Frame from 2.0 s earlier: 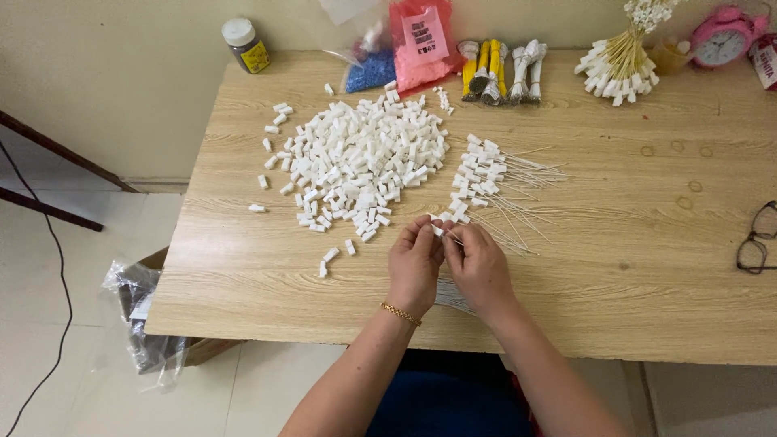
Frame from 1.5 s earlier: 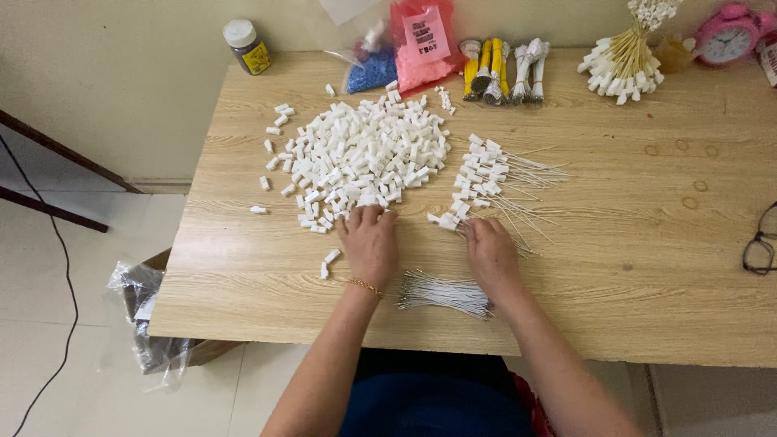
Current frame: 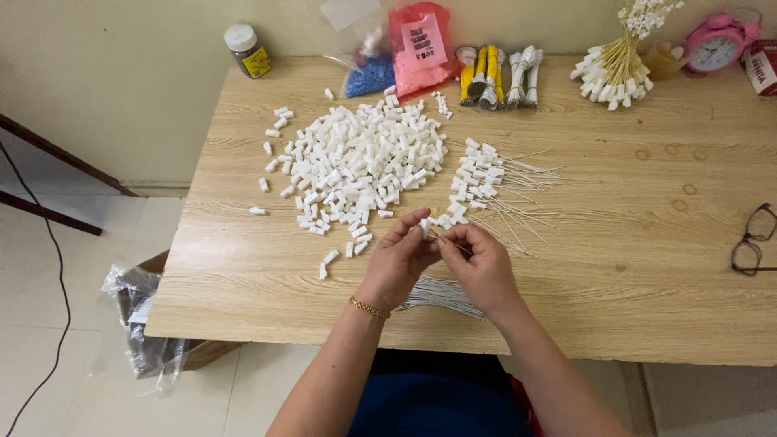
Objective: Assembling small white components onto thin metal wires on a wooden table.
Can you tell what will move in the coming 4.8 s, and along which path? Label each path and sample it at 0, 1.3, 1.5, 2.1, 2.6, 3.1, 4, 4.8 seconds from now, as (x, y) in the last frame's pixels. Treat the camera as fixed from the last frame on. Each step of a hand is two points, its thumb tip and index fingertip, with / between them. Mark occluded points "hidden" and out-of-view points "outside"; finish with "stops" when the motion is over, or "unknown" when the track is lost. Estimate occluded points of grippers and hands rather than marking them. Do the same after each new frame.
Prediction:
small white connector: (425, 227) (430, 231) (430, 231) (433, 233) (437, 235) stops
left hand: (419, 229)/(427, 211) (423, 233)/(424, 221) (425, 231)/(424, 222) (432, 235)/(430, 229) (384, 219)/(387, 219) (395, 230)/(396, 228) (429, 312)/(434, 302) (435, 308)/(433, 300)
right hand: (439, 243)/(440, 242) (441, 238)/(442, 237) (448, 239)/(447, 238) (448, 236)/(450, 238) (431, 257)/(432, 252) (424, 288)/(434, 278) (429, 259)/(439, 249) (434, 261)/(436, 259)

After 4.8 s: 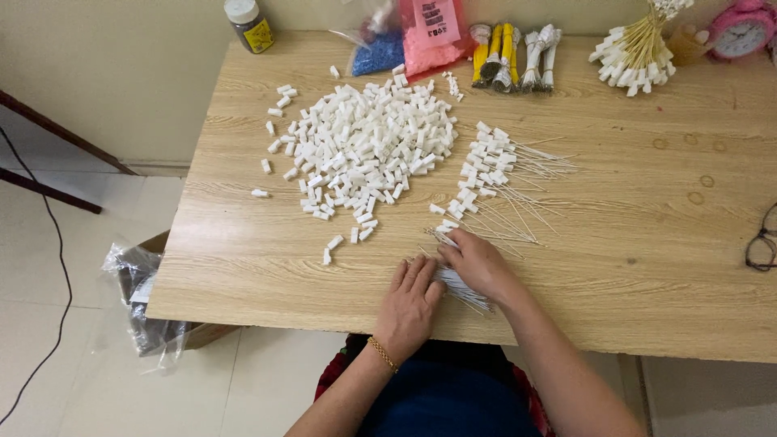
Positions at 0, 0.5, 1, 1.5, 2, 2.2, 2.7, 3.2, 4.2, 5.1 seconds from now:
pile of wires with white connectors: (498, 171) (498, 171) (510, 151) stops
small bunch of thin wires: (448, 240) (452, 231) (488, 193) (488, 229) (487, 230) (482, 238) (483, 237) (488, 241) (461, 244) (485, 196)
small white connector: hidden hidden hidden (439, 233) (450, 235) (451, 238) (444, 237) (443, 238) (436, 241) (458, 198)
left hand: (442, 298)/(440, 289) (435, 293)/(442, 286) (443, 294)/(444, 288) (432, 238)/(437, 224) (443, 237)/(448, 228) (445, 241)/(448, 232) (433, 236)/(438, 231) (432, 232)/(443, 232) (423, 233)/(432, 231) (401, 199)/(397, 195)
right hand: (442, 249)/(444, 248) (449, 237)/(448, 236) (476, 195)/(487, 211) (469, 233)/(471, 229) (460, 240)/(467, 233) (458, 246)/(460, 238) (462, 243)/(461, 241) (468, 252)/(474, 247) (450, 250)/(450, 248) (485, 204)/(483, 205)

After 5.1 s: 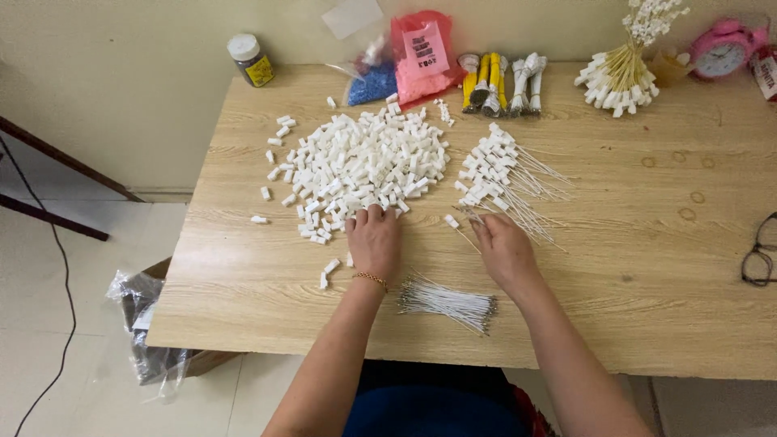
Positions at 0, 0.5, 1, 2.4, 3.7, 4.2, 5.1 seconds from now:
small bunch of thin wires: (476, 220) (471, 238) (464, 254) (471, 248) (467, 262) (464, 260) (465, 228)
small white connector: hidden hidden hidden (440, 257) (432, 251) (430, 251) (449, 229)
left hand: (395, 224)/(391, 220) (425, 234)/(423, 231) (428, 246)/(431, 242) (438, 252)/(443, 251) (420, 250)/(425, 239) (420, 249)/(424, 238) (393, 231)/(392, 218)
right hand: (476, 228)/(474, 229) (463, 242)/(459, 248) (456, 254)/(453, 257) (456, 252)/(453, 263) (446, 267)/(453, 267) (451, 261)/(451, 263) (463, 240)/(465, 245)

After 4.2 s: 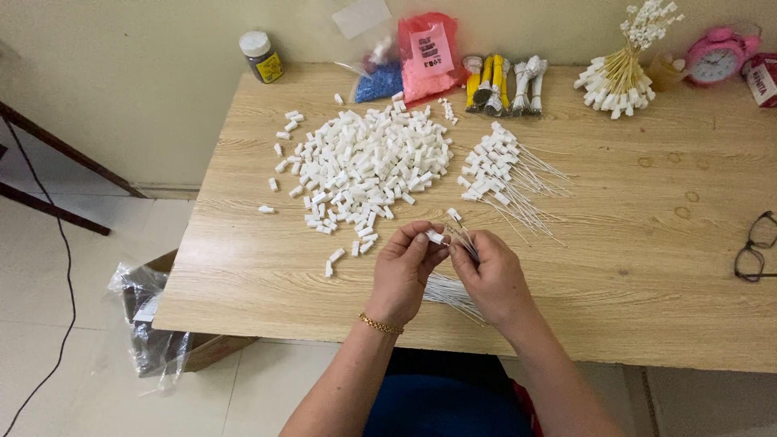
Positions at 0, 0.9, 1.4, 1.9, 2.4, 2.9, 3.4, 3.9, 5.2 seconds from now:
small bunch of thin wires: (467, 245) (468, 219) (467, 234) (475, 238) (470, 239) (469, 238) (462, 238) (464, 228) (472, 232)
small white connector: (435, 237) (450, 214) stops
small white connector: hidden hidden hidden (432, 241) (430, 241) (435, 240) (435, 237) (443, 235) (448, 220)
left hand: (424, 236)/(428, 225) (398, 222)/(397, 209) (398, 236)/(401, 237) (435, 249)/(433, 233) (433, 246)/(427, 228) (436, 244)/(433, 229) (434, 241)/(432, 227) (445, 240)/(442, 228) (419, 224)/(418, 216)
right hand: (455, 246)/(455, 248) (465, 230)/(468, 235) (460, 233)/(457, 242) (456, 242)/(455, 240) (455, 241)/(456, 243) (453, 242)/(454, 244) (445, 239)/(450, 243) (457, 230)/(458, 238) (458, 228)/(454, 223)

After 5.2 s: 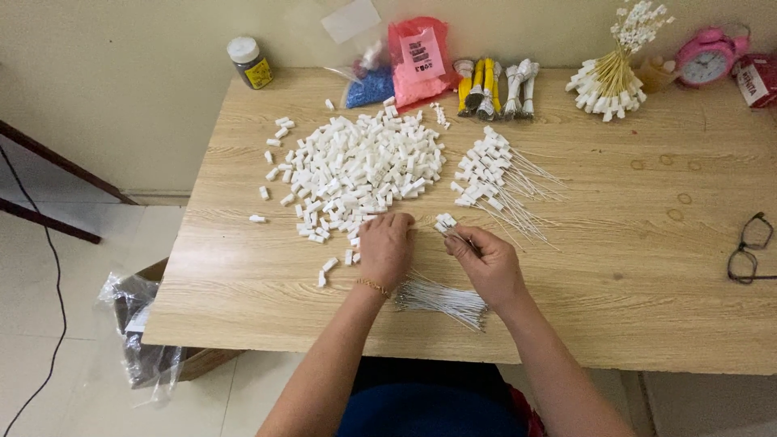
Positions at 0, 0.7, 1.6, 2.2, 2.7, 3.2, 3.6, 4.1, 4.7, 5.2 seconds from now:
small bunch of thin wires: (466, 242) (459, 248) (463, 246) (464, 251) (449, 246) (447, 250) (457, 236) (467, 226) (456, 244) (458, 243)
left hand: (413, 232)/(412, 224) (425, 242)/(432, 238) (412, 235)/(427, 240) (416, 236)/(427, 243) (416, 236)/(424, 244) (419, 237)/(428, 245) (411, 238)/(401, 228) (372, 245)/(371, 243) (433, 238)/(437, 235) (431, 238)/(437, 233)
right hand: (451, 238)/(447, 232) (448, 250)/(443, 249) (453, 244)/(451, 248) (446, 253)/(451, 253) (445, 254)/(449, 252) (442, 251)/(447, 257) (451, 244)/(459, 252) (462, 232)/(462, 217) (449, 248)/(445, 248) (449, 244)/(450, 239)

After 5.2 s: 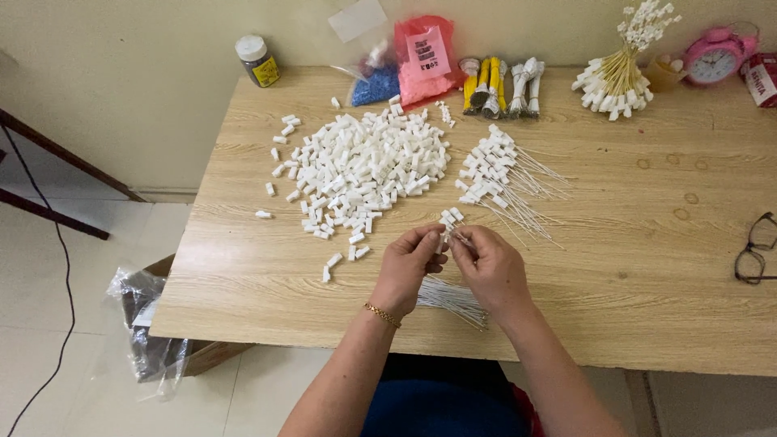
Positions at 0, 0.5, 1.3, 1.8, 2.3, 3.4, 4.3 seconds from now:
small bunch of thin wires: (463, 239) (460, 240) (460, 241) (459, 238) (454, 243) (445, 248) (458, 243)
small white connector: (362, 251) (362, 251) (362, 251) (362, 251) (362, 251) (362, 251) (426, 238)
left hand: (435, 234)/(442, 230) (419, 225)/(420, 228) (428, 229)/(426, 232) (426, 229)/(424, 234) (423, 229)/(420, 235) (429, 238)/(424, 244) (429, 242)/(432, 231)
right hand: (454, 240)/(455, 235) (452, 243)/(452, 243) (447, 246)/(451, 247) (447, 240)/(453, 252) (442, 243)/(445, 253) (443, 253)/(447, 257) (446, 246)/(447, 250)

